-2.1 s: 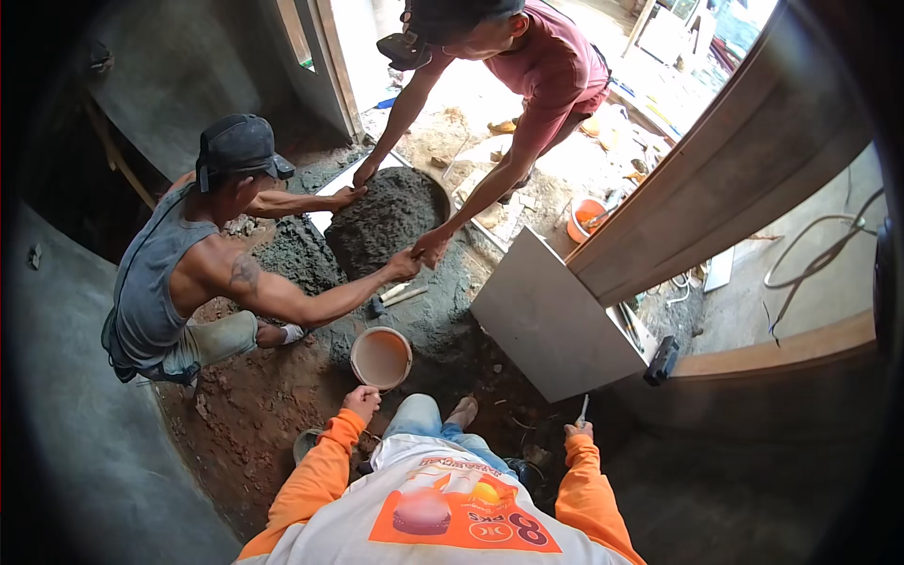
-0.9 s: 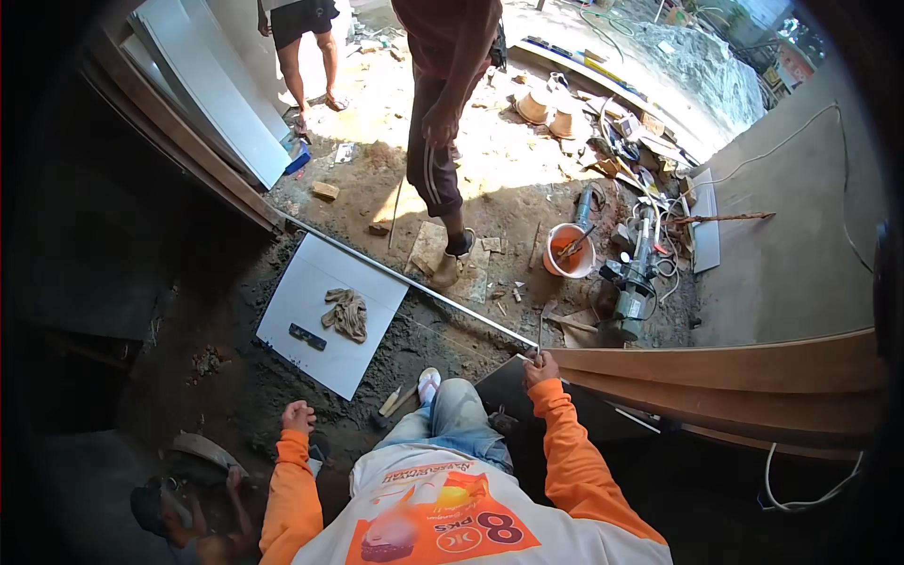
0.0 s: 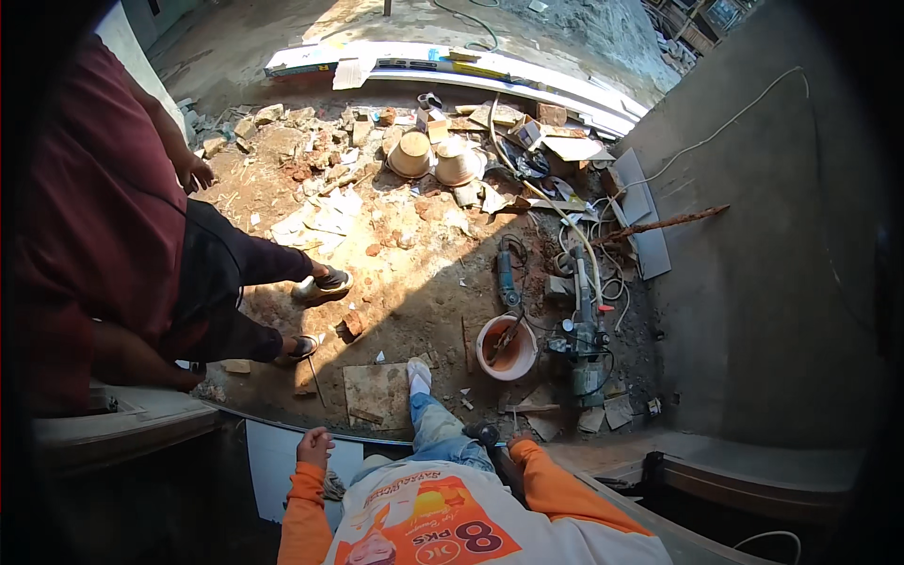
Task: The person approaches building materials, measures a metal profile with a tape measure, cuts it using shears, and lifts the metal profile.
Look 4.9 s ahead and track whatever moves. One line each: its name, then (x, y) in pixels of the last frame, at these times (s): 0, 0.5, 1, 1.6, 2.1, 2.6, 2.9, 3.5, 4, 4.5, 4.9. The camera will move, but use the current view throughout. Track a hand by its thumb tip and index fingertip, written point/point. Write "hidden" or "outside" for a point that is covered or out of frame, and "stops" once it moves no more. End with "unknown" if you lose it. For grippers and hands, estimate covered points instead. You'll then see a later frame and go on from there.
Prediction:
metal shears with orange handles: (490, 351) (477, 258) (457, 178) (361, 102) (327, 71) (305, 52) (286, 33) (281, 29) (285, 41) outside outside
left hand: (319, 438)/(320, 433) (309, 347)/(311, 347) (266, 220)/(270, 224) (232, 187)/(234, 190) (199, 125)/(200, 128) (211, 81)/(212, 82) (220, 56)/(221, 57) (248, 13)/(250, 13) (281, 11)/(281, 13) outside outside
right hand: (505, 434)/(514, 429) (471, 259)/(478, 261) (454, 179)/(461, 181) (356, 103)/(365, 104) (317, 100)/(320, 102) (296, 53)/(302, 54) (277, 33)/(280, 37) (278, 26)/(275, 31) (288, 37)/(285, 44) outside outside

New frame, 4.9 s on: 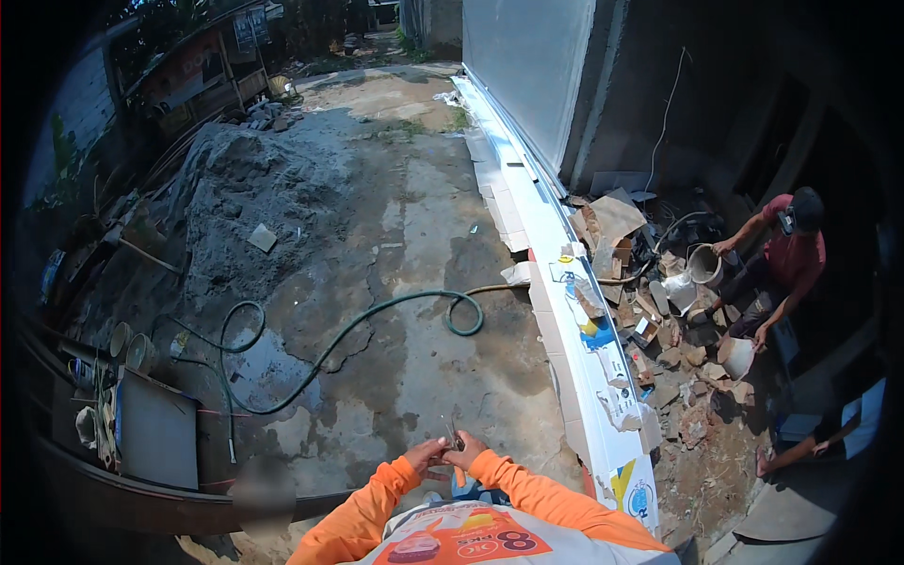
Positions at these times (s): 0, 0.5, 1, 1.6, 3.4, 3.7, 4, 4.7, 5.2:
metal shears with orange handles: (456, 446) (400, 275) (390, 202) (386, 159) hidden (411, 83) (418, 84) (456, 82) hidden
left hand: (441, 437)/(448, 444) (403, 267)/(410, 271) (342, 278)/(341, 285) (388, 155)/(388, 159) (396, 98)/(393, 101) (414, 83)/(413, 84) (422, 85)/(421, 86) (460, 85)/(462, 86) (477, 86)/(481, 87)
right hand: (440, 450)/(455, 432) (416, 266)/(428, 257) (460, 208)/(470, 212) (474, 183)/(479, 188) (458, 109)/(460, 111) (459, 106)/(461, 109) (469, 94)/(471, 96) (478, 94)/(484, 94) (481, 94)/(484, 95)

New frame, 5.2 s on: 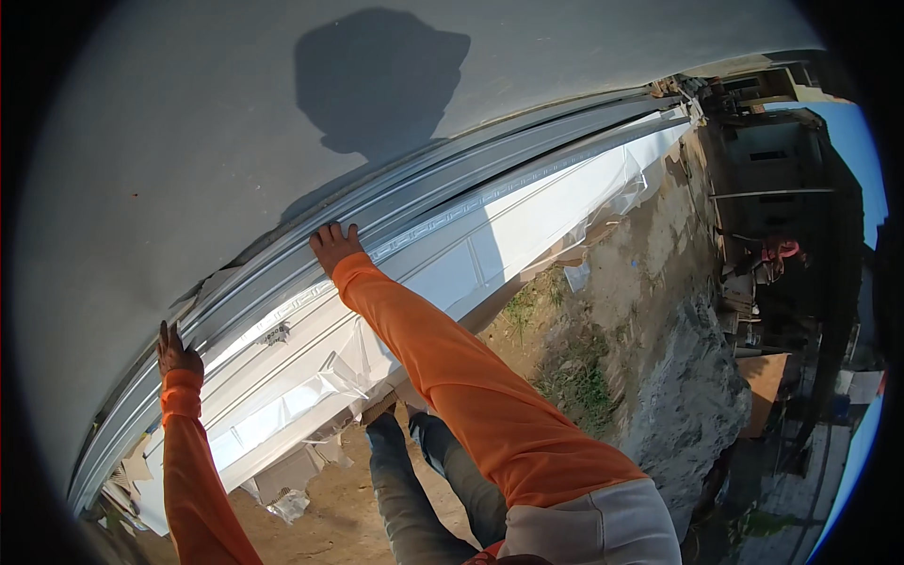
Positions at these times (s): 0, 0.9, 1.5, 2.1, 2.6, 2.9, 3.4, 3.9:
metal shears with orange handles: hidden hidden (314, 494) (343, 429) (199, 396) (193, 401) (177, 406) (166, 417)
long embossed silver metal profile: (441, 222) (417, 229) (450, 216) (451, 220) (415, 236) (404, 244) (404, 245) (402, 279)
bundle of long grey metal profiles: (410, 186) (410, 186) (410, 186) (410, 186) (410, 186) (352, 230) (352, 232) (323, 260)
left hand: (183, 345)/(174, 319) (188, 343)/(179, 323) (315, 477)/(298, 454) (328, 426)/(311, 408) (181, 392)/(181, 383) (152, 396)/(170, 389) (139, 381)/(153, 385) (126, 387)/(144, 394)
right hand: (328, 250)/(318, 232) (369, 254)/(388, 227) (423, 213)/(423, 231) (429, 217)/(428, 233) (436, 210)/(435, 227) (421, 217)/(421, 231) (419, 215)/(420, 232) (480, 211)/(480, 222)

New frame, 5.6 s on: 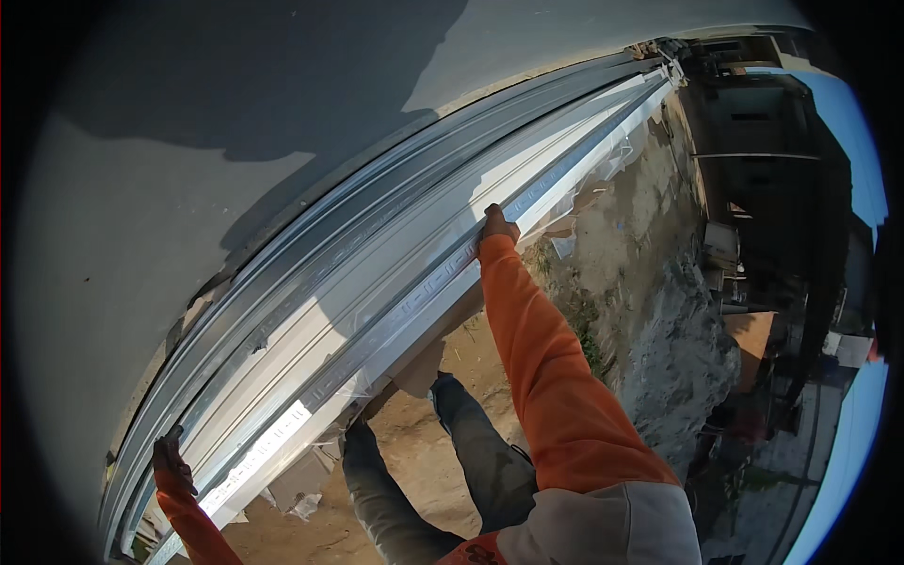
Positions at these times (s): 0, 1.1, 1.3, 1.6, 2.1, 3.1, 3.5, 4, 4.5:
metal shears with orange handles: (178, 469) (487, 498) (494, 515) (491, 538) outside outside outside outside outside
black tape measure with green blade: hidden hidden (573, 397) (621, 403) outside (362, 500) (217, 556) (209, 556) (205, 554)
long embossed silver metal profile: (459, 258) (350, 278) stops
bundle of long grey metal profiles: (374, 191) (284, 167) stops
left hand: (181, 438)/(187, 431) (481, 476)/(481, 489) (497, 492)/(481, 501) (496, 531)/(480, 525) outside outside outside outside outside
right hand: (494, 207)/(497, 221) (563, 412)/(551, 393) (574, 408)/(558, 384) (607, 407)/(596, 402) outside (339, 523)/(335, 498) outside/(211, 551) (200, 564)/(199, 548) (200, 564)/(196, 546)

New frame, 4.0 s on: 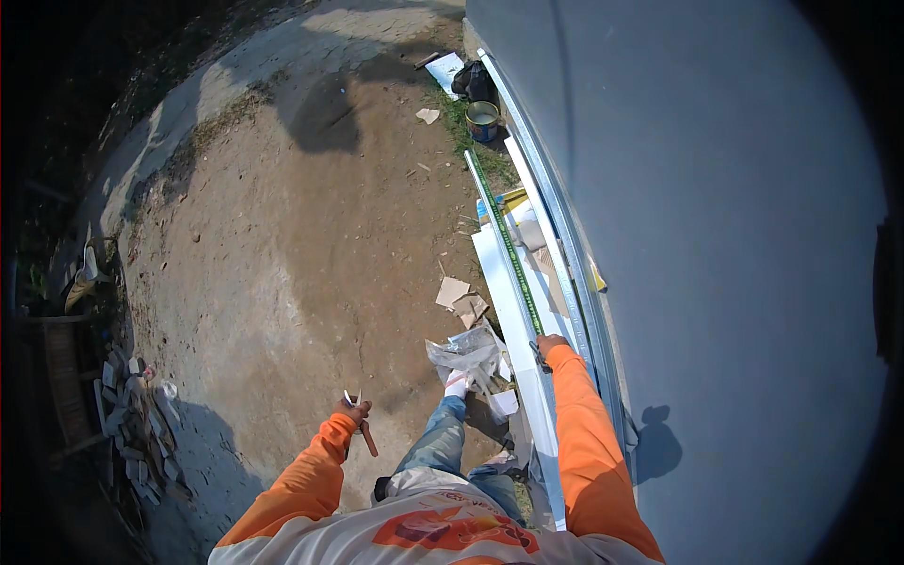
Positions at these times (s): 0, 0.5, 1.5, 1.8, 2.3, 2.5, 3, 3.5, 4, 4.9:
metal shears with orange handles: (359, 417) (350, 434) (353, 424) (344, 425) (437, 478) (469, 513) (531, 546) (577, 560) (581, 559) outside
black tape measure with green blade: (542, 353) (547, 352) (545, 357) (570, 415) outside outside outside outside stops
left hand: (368, 399)/(361, 402) (359, 417)/(353, 423) (364, 410)/(356, 412) (365, 407)/(358, 410) (466, 471)/(458, 464) (489, 511)/(486, 499) (543, 545)/(546, 533) (583, 559)/(590, 553) (585, 562)/(589, 556) outside
right hand: (540, 333)/(545, 341) (542, 334)/(547, 339) (543, 343)/(552, 345) (564, 412)/(575, 405) outside outside outside outside outside outside

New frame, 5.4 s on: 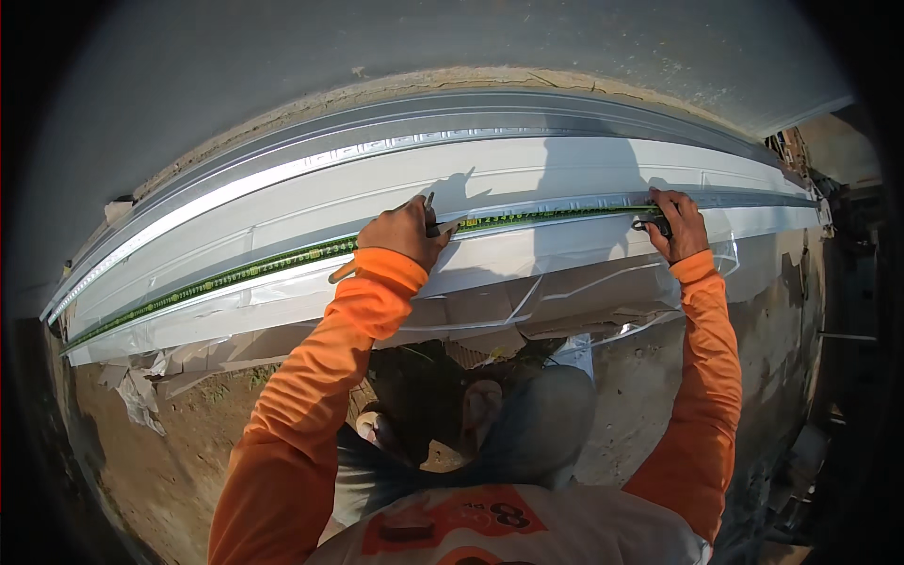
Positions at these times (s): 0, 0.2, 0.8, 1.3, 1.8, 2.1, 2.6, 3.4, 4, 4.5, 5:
metal shears with orange handles: (429, 232) (431, 222) (419, 215) (426, 214) (434, 220) (469, 241) (506, 273) (502, 283) (515, 285) stops
left hand: (453, 226)/(423, 213) (461, 219)/(428, 208) (444, 212)/(415, 203) (448, 212)/(420, 202) (469, 211)/(420, 200) (453, 181)/(423, 204) (457, 217)/(434, 207) (457, 218)/(439, 209) (459, 221)/(450, 215) stops
right hand: (654, 223)/(656, 188) (653, 222)/(658, 178) (634, 217)/(665, 184) (406, 295)/(435, 256) (410, 258)/(409, 258) (447, 242)/(442, 260) (510, 283)/(505, 272) (485, 287)/(481, 290) (507, 302)/(507, 303) stops

